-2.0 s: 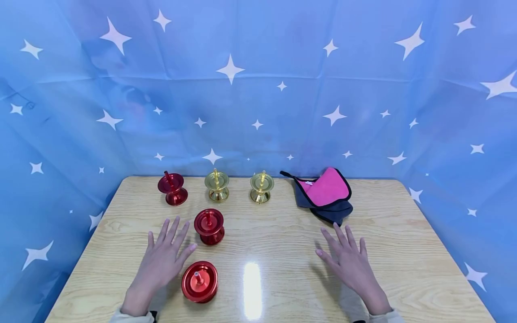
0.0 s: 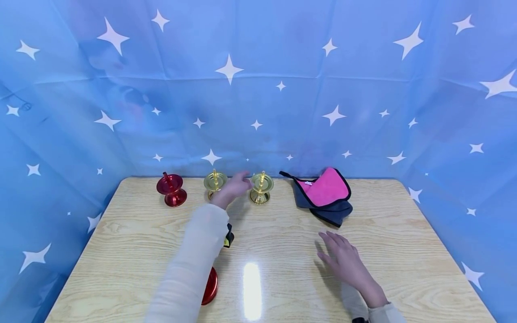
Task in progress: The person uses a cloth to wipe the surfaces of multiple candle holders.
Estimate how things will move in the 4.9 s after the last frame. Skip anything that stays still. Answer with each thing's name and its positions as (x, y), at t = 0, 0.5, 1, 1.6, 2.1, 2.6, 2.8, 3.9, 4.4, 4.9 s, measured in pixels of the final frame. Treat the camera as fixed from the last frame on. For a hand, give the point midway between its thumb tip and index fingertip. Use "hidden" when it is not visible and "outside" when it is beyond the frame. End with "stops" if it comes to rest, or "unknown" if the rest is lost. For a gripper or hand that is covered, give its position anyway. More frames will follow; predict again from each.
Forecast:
gold candle holder: (260, 188) (260, 188) (260, 192) (261, 195) (264, 198) (274, 193) (278, 192) (288, 201) stops
dark gray and pink cloth: (323, 196) (323, 196) (323, 195) (321, 201) (323, 202) (326, 201) (326, 201) (305, 214) (301, 213) (298, 216)
left hand: (258, 179) (258, 182) (260, 189) (259, 193) (262, 194) (274, 187) (279, 184) (288, 196) stops
right hand: (325, 244) (328, 219) (324, 213) (336, 204) (353, 213) (355, 196) (355, 187) (311, 197) stops

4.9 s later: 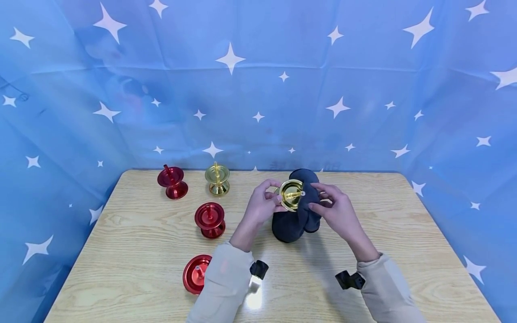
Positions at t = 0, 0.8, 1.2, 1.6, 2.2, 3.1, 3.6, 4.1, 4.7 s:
gold candle holder: (291, 196) (285, 202) (288, 207) (289, 208) (286, 211) stops
left hand: (289, 192) (286, 197) (292, 201) (293, 202) (290, 204) stops
right hand: (316, 195) (300, 200) (300, 205) (303, 205) (303, 203) (298, 207) (297, 207) (299, 206) (301, 202)

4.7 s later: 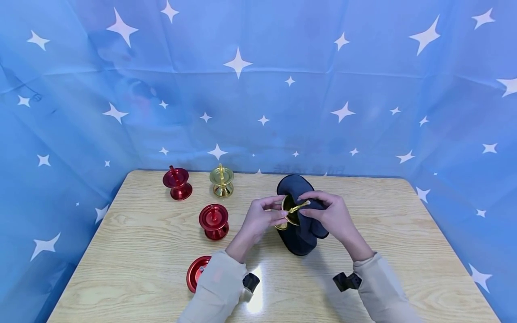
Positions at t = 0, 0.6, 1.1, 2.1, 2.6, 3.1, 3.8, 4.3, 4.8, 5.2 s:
gold candle holder: (288, 214) (288, 206) (283, 204) (283, 208) (286, 216) (284, 212) (283, 213) (281, 218) (280, 210) (279, 211)
dark gray and pink cloth: (300, 219) (298, 221) (293, 223) (284, 229) (292, 235) (284, 232) (289, 234) (283, 233) stops
left hand: (293, 205) (287, 202) (285, 200) (284, 203) (288, 202) (286, 203) (283, 206) (286, 206) (281, 203) (282, 205)
right hand: (306, 205) (318, 194) (305, 211) (306, 214) (307, 208) (307, 211) (305, 212) (306, 213) (302, 212) (302, 215)

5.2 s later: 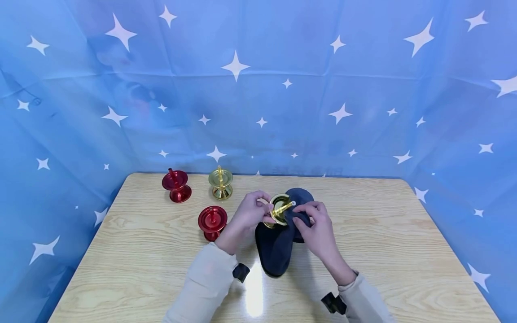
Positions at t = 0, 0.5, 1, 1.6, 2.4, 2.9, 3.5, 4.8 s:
gold candle holder: (277, 212) (273, 203) (276, 207) (282, 202) (288, 201) (288, 204) (285, 205) (290, 200)
dark gray and pink cloth: (280, 236) (283, 232) (283, 237) (283, 242) (291, 243) (289, 247) (294, 247) (288, 243)
left hand: (280, 206) (271, 197) (274, 195) (288, 202) (293, 208) (291, 210) (291, 213) (289, 206)
right hand: (300, 216) (318, 204) (311, 211) (309, 208) (313, 200) (307, 208) (305, 209) (312, 209)

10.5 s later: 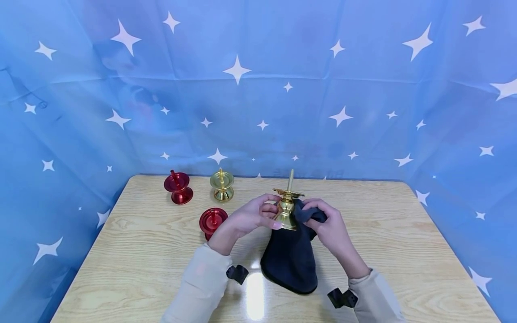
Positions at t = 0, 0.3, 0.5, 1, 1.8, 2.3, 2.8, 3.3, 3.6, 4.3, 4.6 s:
gold candle holder: (287, 207) (286, 209) (285, 211) (284, 212) (266, 198) (264, 194) (265, 186) stops
left hand: (287, 213) (285, 207) (287, 206) (285, 195) (267, 191) (263, 193) (265, 188) (260, 180) (252, 162) (217, 168) (206, 188)
right hand: (309, 215) (308, 215) (308, 215) (308, 216) (320, 220) (321, 222) stops

